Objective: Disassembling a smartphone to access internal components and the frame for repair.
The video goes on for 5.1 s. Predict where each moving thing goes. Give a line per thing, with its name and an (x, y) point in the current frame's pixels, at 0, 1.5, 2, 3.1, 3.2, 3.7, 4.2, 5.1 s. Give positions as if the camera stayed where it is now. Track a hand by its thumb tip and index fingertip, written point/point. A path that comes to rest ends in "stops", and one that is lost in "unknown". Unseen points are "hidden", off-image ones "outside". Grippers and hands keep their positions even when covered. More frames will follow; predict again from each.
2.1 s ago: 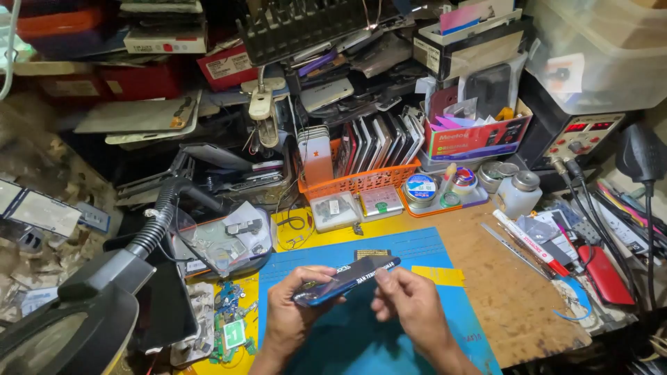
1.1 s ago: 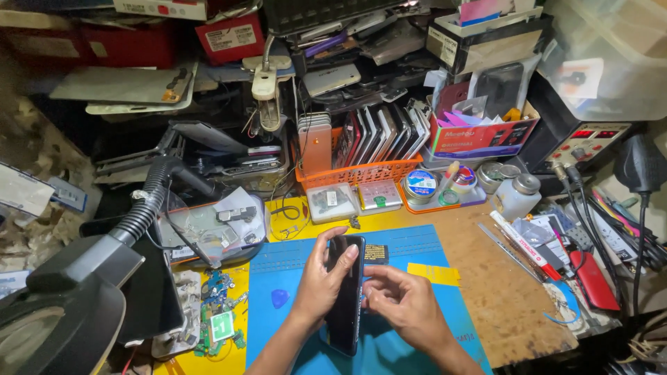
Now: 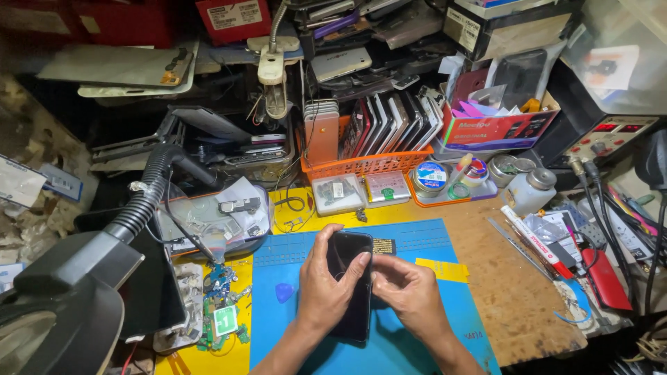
dark blue Oppo smartphone: (351, 286) (367, 284) (373, 306) (378, 311) (376, 308) (368, 297) (368, 305) (358, 302)
left hand: (365, 256)/(342, 229) (392, 299)/(360, 235) (395, 326)/(389, 264) (403, 340)/(399, 256) (404, 333)/(396, 255) (401, 319)/(375, 266) (397, 314)/(368, 282) (390, 348)/(358, 321)
right hand: (370, 277)/(366, 258) (395, 298)/(382, 280) (406, 323)/(377, 302) (395, 310)/(375, 292) (401, 306)/(382, 280) (394, 313)/(385, 307) (397, 313)/(391, 304) (389, 353)/(386, 309)

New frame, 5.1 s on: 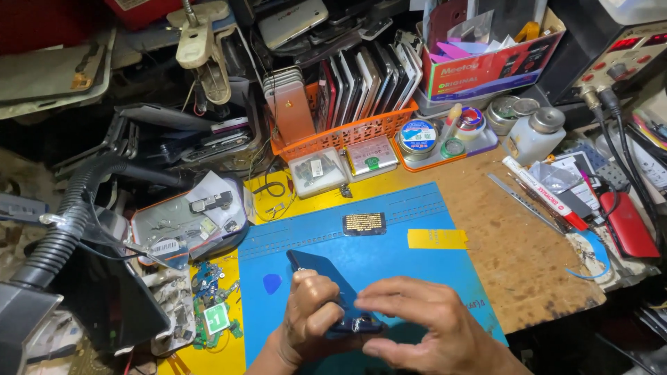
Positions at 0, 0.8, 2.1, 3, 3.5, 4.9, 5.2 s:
dark blue Oppo smartphone: (336, 293) (336, 296) (323, 308) (339, 305) (335, 306) (334, 288) (327, 283)
white and green logo sticker: hidden hidden (335, 262) (356, 303) (354, 311) (345, 266) (344, 278)
left hand: (374, 337)/(336, 314) (374, 310)/(324, 276) (277, 233)/(345, 209) (338, 257)/(365, 234) (332, 251)/(359, 247) (309, 239)/(339, 223) (313, 255)/(326, 227)
right hand: (366, 348)/(359, 303) (377, 314)/(361, 297) (315, 277)/(310, 232) (354, 255)/(357, 260) (347, 266)/(348, 262) (346, 241)/(349, 235) (333, 239)/(343, 238)

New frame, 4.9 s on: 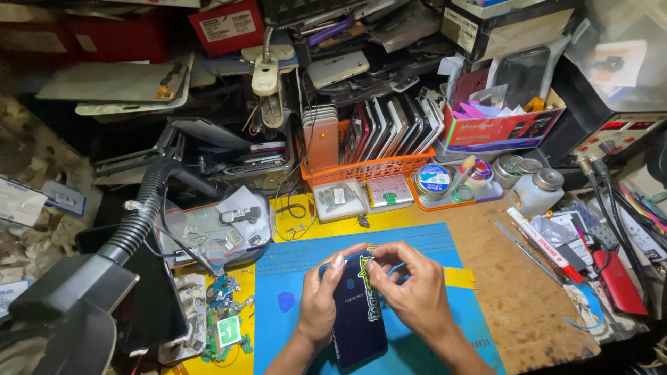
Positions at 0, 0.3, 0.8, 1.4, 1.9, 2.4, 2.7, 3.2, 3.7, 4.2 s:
dark blue Oppo smartphone: (357, 309) (354, 303) (348, 307) (341, 315) (337, 319) stops
white and green logo sticker: (369, 289) (371, 299) (360, 285) (362, 303) (358, 307) (359, 311) (360, 313) (357, 313) (359, 311) (357, 320)
left hand: (341, 258)/(367, 248) (348, 272)/(359, 249) (333, 260)/(352, 243) (358, 258)/(370, 267) (358, 258)/(369, 270) (358, 263)/(373, 269) (358, 264)/(373, 268) (355, 262)/(369, 269) stops
right hand: (371, 266)/(374, 261) (360, 262)/(369, 262) (365, 263)/(359, 251) (367, 267)/(378, 267) (371, 277)/(365, 260) (380, 292)/(378, 285) (378, 306)/(380, 301) (360, 323)/(361, 319) (378, 324)/(382, 313) (358, 294)/(358, 285)

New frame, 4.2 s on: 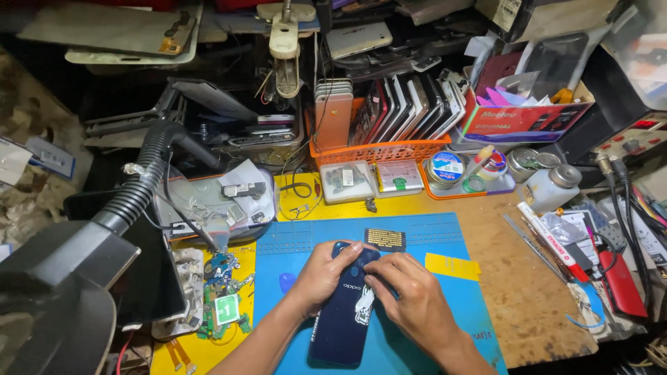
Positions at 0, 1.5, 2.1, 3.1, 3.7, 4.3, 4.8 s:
dark blue Oppo smartphone: (344, 305) (351, 299) (351, 290) (336, 263) (363, 253) (364, 256) (367, 263)
white and green logo sticker: (364, 305) (372, 300) outside hidden (393, 287) (407, 290) (399, 298)
narrow white lettering sticker strip: (315, 327) (322, 326) (326, 318) (341, 290) (369, 272) (377, 280) (382, 292)
left hand: (362, 245)/(376, 252) (369, 253)/(371, 246) (363, 242)/(368, 248) (305, 222)/(324, 195) (355, 208)/(361, 201) (353, 217)/(359, 211) (358, 219)/(362, 212)
right hand: (366, 279)/(367, 269) (379, 294)/(374, 283) (403, 369)/(396, 364) (331, 293)/(336, 281) (376, 278)/(379, 282) (376, 281)/(387, 289) (380, 280)/(391, 296)

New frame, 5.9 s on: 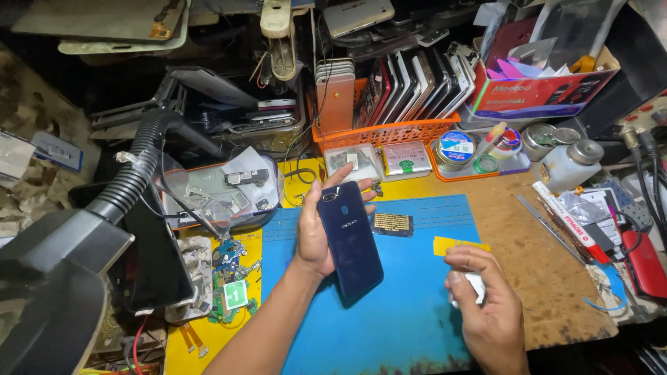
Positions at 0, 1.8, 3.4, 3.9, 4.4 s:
left hand: (315, 183)/(351, 166) (327, 180)/(376, 181) (319, 175)/(365, 166) (331, 182)/(378, 180) (326, 180)/(369, 179)

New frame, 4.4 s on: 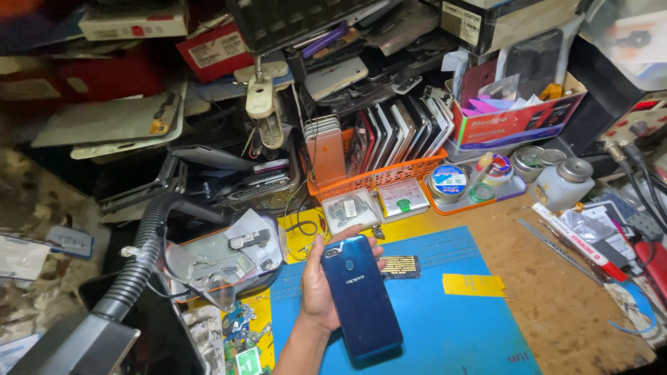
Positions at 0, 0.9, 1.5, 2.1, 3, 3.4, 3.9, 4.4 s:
dark blue Oppo smartphone: (362, 299) (345, 343) (358, 347) (376, 329) (374, 331) (374, 332) (374, 332) (404, 303)
black pry card with yellow text: (400, 267) (431, 285) (607, 163) (557, 200) (456, 311) (448, 314) (452, 327) (465, 313)
left hand: (320, 236)/(362, 229) (318, 319)/(300, 298) outside/(370, 307) (422, 363)/(410, 293) (431, 364)/(411, 297) (432, 362)/(412, 298) (426, 359)/(419, 297) (437, 321)/(404, 250)
right hand: outside/(431, 372) (429, 284)/(420, 278) (608, 162)/(596, 153) (559, 193)/(564, 184) (442, 305)/(439, 297) (435, 306)/(431, 301) (434, 325)/(434, 332) (445, 309)/(440, 304)

